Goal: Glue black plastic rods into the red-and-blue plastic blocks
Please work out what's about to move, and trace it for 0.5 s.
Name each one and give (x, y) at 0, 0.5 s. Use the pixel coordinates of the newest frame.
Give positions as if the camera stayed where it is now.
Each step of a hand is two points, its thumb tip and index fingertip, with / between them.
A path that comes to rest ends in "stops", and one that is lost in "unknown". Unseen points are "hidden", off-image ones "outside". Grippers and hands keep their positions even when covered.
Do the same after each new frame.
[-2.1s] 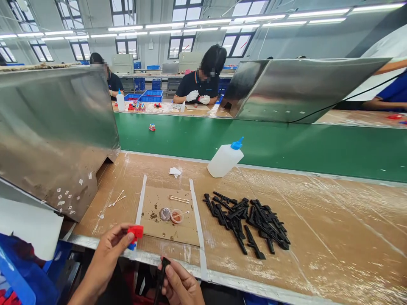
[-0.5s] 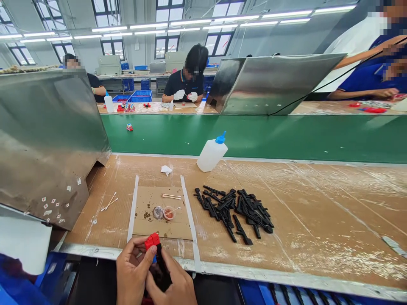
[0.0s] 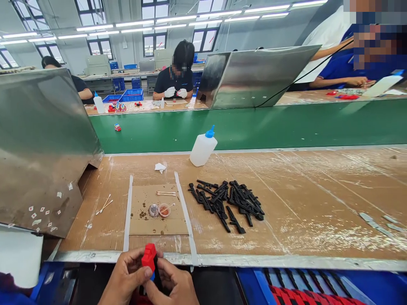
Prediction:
red-and-blue plastic block: (149, 258) (147, 268)
left hand: (149, 267)/(154, 251) (142, 271)/(151, 248)
right hand: (142, 273)/(146, 278) (146, 283)/(144, 280)

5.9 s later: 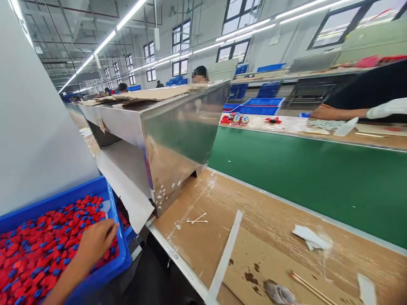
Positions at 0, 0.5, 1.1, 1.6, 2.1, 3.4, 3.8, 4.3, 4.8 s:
red-and-blue plastic block: hidden hidden (212, 287) outside outside (192, 236) (186, 224) stops

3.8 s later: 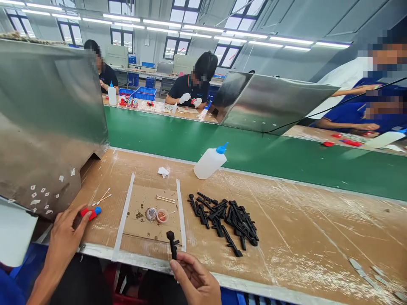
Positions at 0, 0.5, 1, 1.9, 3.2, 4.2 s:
black plastic rod: (173, 249) (130, 259) (140, 250) (145, 249) stops
cotton swab glue applicator: (169, 214) (169, 214) (166, 214) (175, 217) (164, 248) (160, 250)
left hand: (90, 215)/(88, 206) (142, 259)/(146, 267) (137, 253)/(145, 243) (142, 250)/(148, 244) stops
right hand: (174, 261)/(173, 256) (152, 263)/(151, 254) (168, 215)/(167, 213) (179, 218)/(182, 216) (168, 252)/(168, 248) (166, 254)/(163, 249)

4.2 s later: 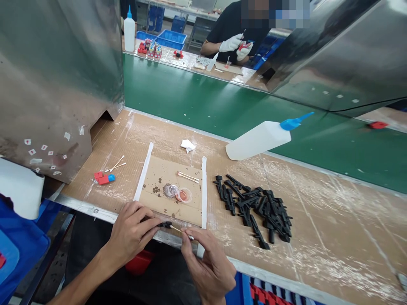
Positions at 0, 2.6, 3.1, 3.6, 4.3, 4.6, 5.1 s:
red-and-blue plastic block: (104, 178) (104, 180) (139, 221) (139, 219) (145, 229) (147, 229) (151, 229)
black plastic rod: (160, 225) hidden hidden (166, 246) (161, 250) stops
cotton swab glue applicator: (182, 232) (193, 193) stops
left hand: (157, 224)/(164, 220) (104, 181)/(110, 168) (144, 215)/(148, 202) (145, 235)/(148, 209) (152, 230)/(152, 241) (155, 230)/(149, 241) (159, 231)/(156, 242)

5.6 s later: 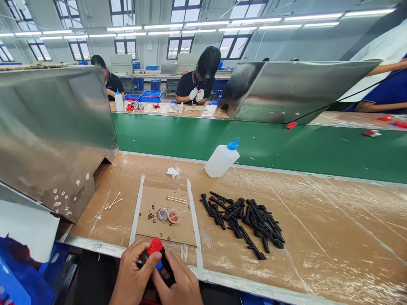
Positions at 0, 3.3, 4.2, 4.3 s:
red-and-blue plastic block: (156, 251) outside hidden hidden
black plastic rod: (167, 267) outside hidden hidden
right hand: (159, 266)/(158, 249) outside outside outside

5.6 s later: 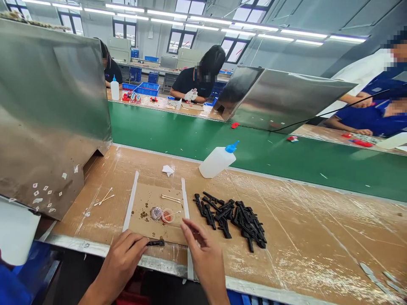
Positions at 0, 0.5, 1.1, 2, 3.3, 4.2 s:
black plastic rod: (153, 243) (153, 252) (153, 254) (155, 255) (156, 255) (158, 254)
cotton swab glue applicator: (174, 213) (173, 214) (184, 219) (175, 252) stops
right hand: (180, 227)/(179, 221) (173, 213)/(172, 213) (188, 221)/(189, 220) (178, 255)/(179, 250) (176, 257)/(175, 251) (176, 258)/(176, 254)

